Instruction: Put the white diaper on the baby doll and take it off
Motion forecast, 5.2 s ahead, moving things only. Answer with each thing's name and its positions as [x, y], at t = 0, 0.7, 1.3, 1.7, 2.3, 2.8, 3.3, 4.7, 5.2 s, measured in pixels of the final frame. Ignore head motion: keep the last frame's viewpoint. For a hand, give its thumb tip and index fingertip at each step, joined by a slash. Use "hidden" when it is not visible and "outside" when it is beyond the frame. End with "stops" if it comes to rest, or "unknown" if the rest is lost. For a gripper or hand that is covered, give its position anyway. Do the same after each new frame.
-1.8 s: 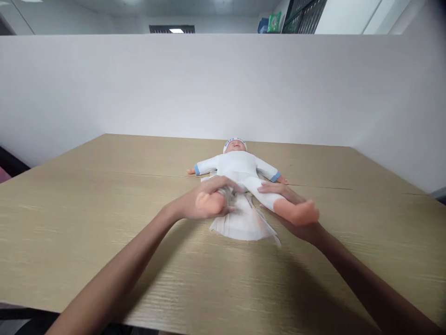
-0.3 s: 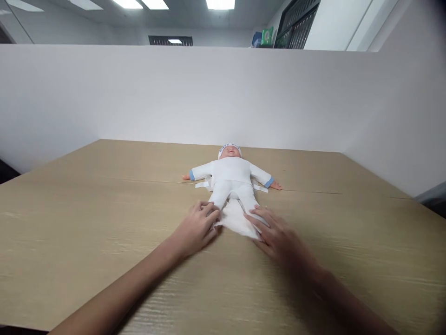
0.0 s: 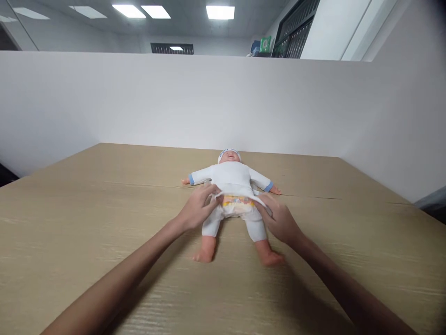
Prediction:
white diaper: [237, 205] [231, 209] [233, 218] [235, 218] [234, 218] [225, 215] [222, 219] [225, 215] [229, 219]
left hand: [222, 197]/[220, 200] [219, 188]/[217, 194] [254, 202]/[250, 199] [256, 212]/[251, 198] [245, 212]/[245, 183] [200, 207]/[196, 204] [193, 197]/[190, 206] [213, 193]/[210, 190] [221, 217]/[227, 201]
right hand: [255, 204]/[250, 206] [244, 192]/[241, 196] [265, 214]/[274, 217] [268, 203]/[276, 215] [246, 205]/[243, 198] [232, 196]/[230, 197] [214, 200]/[220, 197] [231, 194]/[227, 187] [247, 223]/[241, 201]

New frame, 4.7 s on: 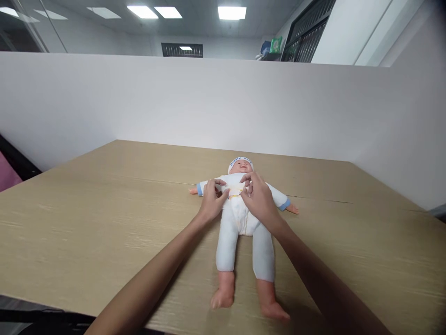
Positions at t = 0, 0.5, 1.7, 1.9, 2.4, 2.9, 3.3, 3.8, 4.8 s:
left hand: [229, 190]/[226, 186] [238, 211]/[243, 197] [246, 229]/[233, 230] [243, 228]/[234, 231] [240, 229]/[236, 230] [239, 224]/[227, 214] [242, 224]/[235, 223] [236, 216]/[234, 214] [216, 188]/[212, 180]
right hand: [247, 191]/[243, 184] [262, 219]/[256, 198] [251, 231]/[259, 236] [252, 234]/[254, 235] [252, 237]/[252, 237] [255, 226]/[263, 222] [252, 227]/[255, 230] [257, 224]/[259, 227] [264, 192]/[267, 188]

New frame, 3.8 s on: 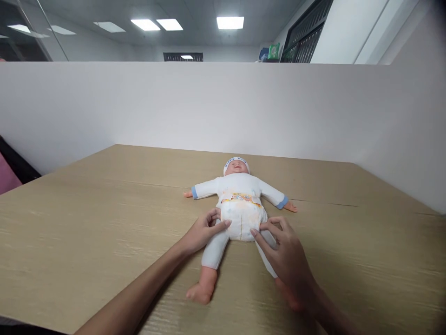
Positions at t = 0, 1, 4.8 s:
left hand: [232, 221]/[231, 219] [213, 192]/[209, 183] unknown
right hand: [254, 230]/[257, 233] [263, 195]/[267, 191] unknown

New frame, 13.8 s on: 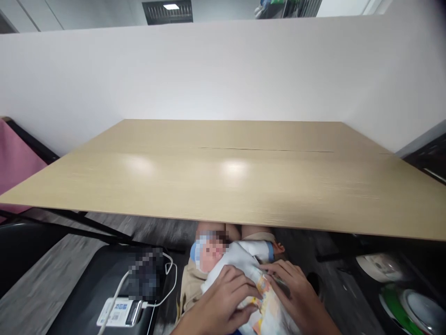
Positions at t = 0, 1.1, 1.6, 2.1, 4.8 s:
baby doll in white outfit: [247, 279] [247, 286] [248, 287] [238, 292] [263, 305]
white diaper: [272, 305] outside [285, 287] [279, 256] hidden
left hand: [257, 313]/[262, 302] [291, 328]/[283, 289] outside/[296, 298] outside/[289, 312] [207, 294]/[202, 250]
right hand: [269, 278]/[261, 271] [299, 326]/outside unknown

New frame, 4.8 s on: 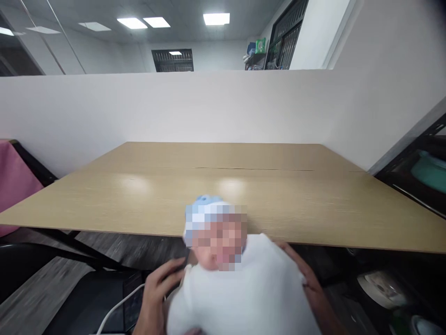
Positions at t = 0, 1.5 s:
baby doll in white outfit: [244, 312] [236, 193]
left hand: [195, 309]/[192, 261] [211, 182]/[204, 179]
right hand: [279, 279]/[262, 251] [260, 185]/[262, 184]

